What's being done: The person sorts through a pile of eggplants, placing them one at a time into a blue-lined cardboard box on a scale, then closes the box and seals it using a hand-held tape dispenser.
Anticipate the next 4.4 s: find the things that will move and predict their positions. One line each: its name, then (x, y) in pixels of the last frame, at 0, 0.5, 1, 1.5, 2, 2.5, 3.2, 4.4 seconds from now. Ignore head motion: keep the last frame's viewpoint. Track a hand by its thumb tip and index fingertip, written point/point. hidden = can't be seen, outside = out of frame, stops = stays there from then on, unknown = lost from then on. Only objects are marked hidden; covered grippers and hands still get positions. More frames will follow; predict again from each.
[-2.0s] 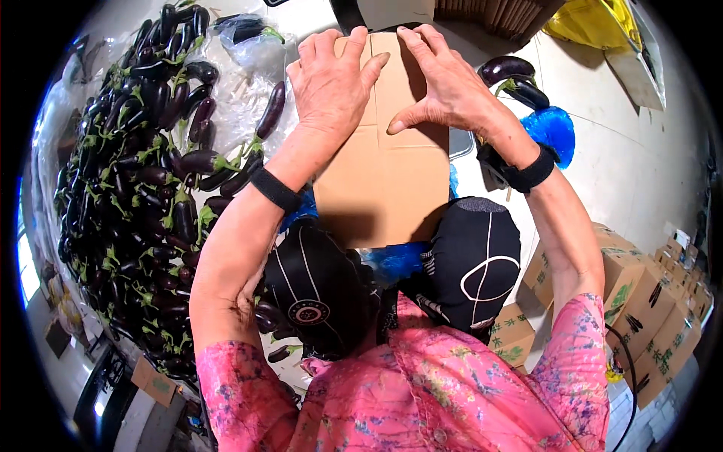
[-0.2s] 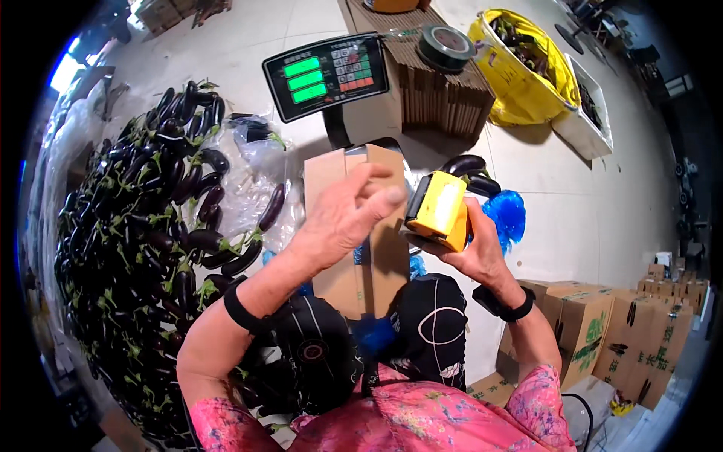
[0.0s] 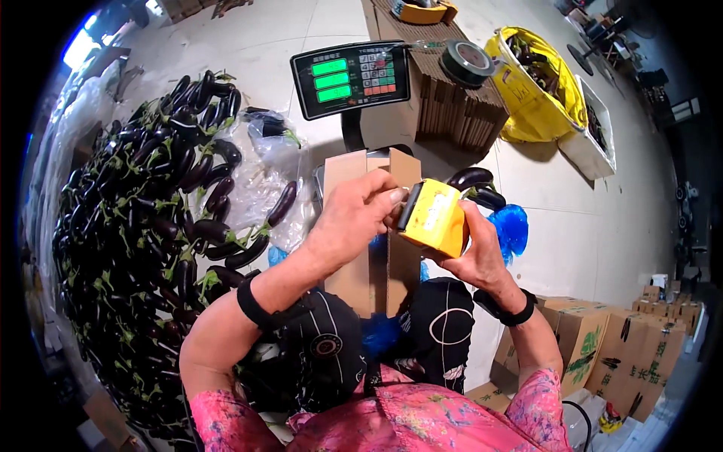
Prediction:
brown cardboard box with green print: (373, 240) (373, 240) (373, 240) (373, 240) (390, 239) (374, 231) stops
yellow hand-held tape dispenser: (436, 218) (377, 214) (410, 230) (415, 233) (423, 241) (412, 243) (396, 233) (403, 236)
left hand: (406, 195)/(401, 196) (331, 188)/(333, 190) (257, 219)/(264, 229) (310, 222)/(309, 227) (340, 230)/(336, 228) (376, 173)/(363, 145) (384, 174)/(381, 155) (383, 163)/(375, 159)
right hand: (436, 253)/(446, 205) (394, 245)/(406, 206) (431, 255)/(432, 216) (432, 255)/(432, 214) (441, 258)/(434, 220) (434, 258)/(428, 222) (422, 249)/(420, 214) (435, 256)/(428, 219)

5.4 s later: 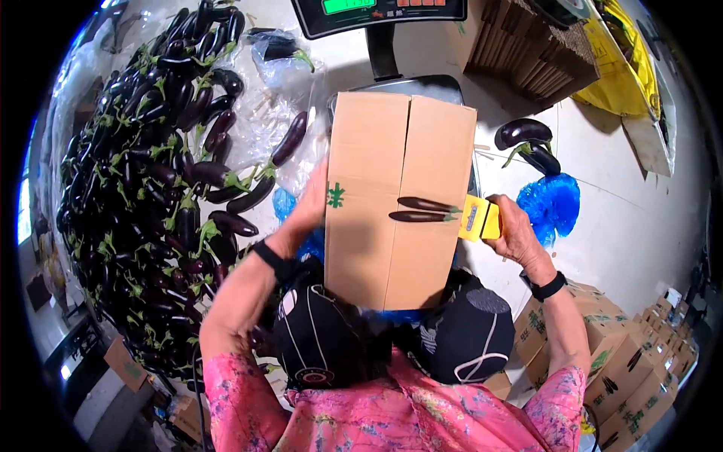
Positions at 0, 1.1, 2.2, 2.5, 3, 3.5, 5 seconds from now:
brown cardboard box with green print: (398, 201) (380, 176) (414, 193) (408, 175) (365, 169) (363, 164) (437, 190)
yellow hand-held tape dispenser: (480, 219) (361, 183) (503, 230) (440, 189) (333, 160) (461, 208) (584, 164)
left hand: (345, 162)/(346, 143) (326, 144)/(317, 119) (350, 143)/(377, 149) (345, 132)/(367, 130) (320, 147)/(320, 114) (306, 122)/(308, 134) (476, 211)/(480, 139)
right hand: (483, 230)/(492, 205) (396, 213)/(402, 169) (501, 242)/(517, 220) (462, 223)/(485, 188) (377, 190)/(386, 153) (469, 232)/(489, 205) (604, 159)/(577, 141)

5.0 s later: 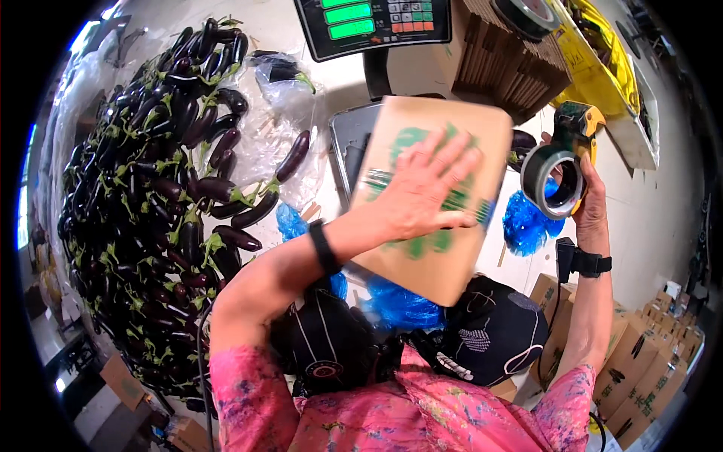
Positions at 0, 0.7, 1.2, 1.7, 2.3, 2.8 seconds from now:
brown cardboard box with green print: (429, 198) (409, 221) (416, 179) (420, 202) (417, 209) (417, 209)
yellow hand-held tape dispenser: (563, 160) (449, 176) (550, 203) (513, 228) (455, 199) (427, 198)
left hand: (466, 212)/(465, 146) (352, 227)/(367, 236) (329, 159)/(329, 153) (378, 121)/(371, 118) (383, 182)/(404, 189) (375, 187)/(392, 184)
right hand: (581, 153)/(555, 141) (448, 160)/(450, 144) (569, 204)/(541, 168) (517, 232)/(517, 218) (451, 249)/(471, 178) (431, 240)/(446, 171)

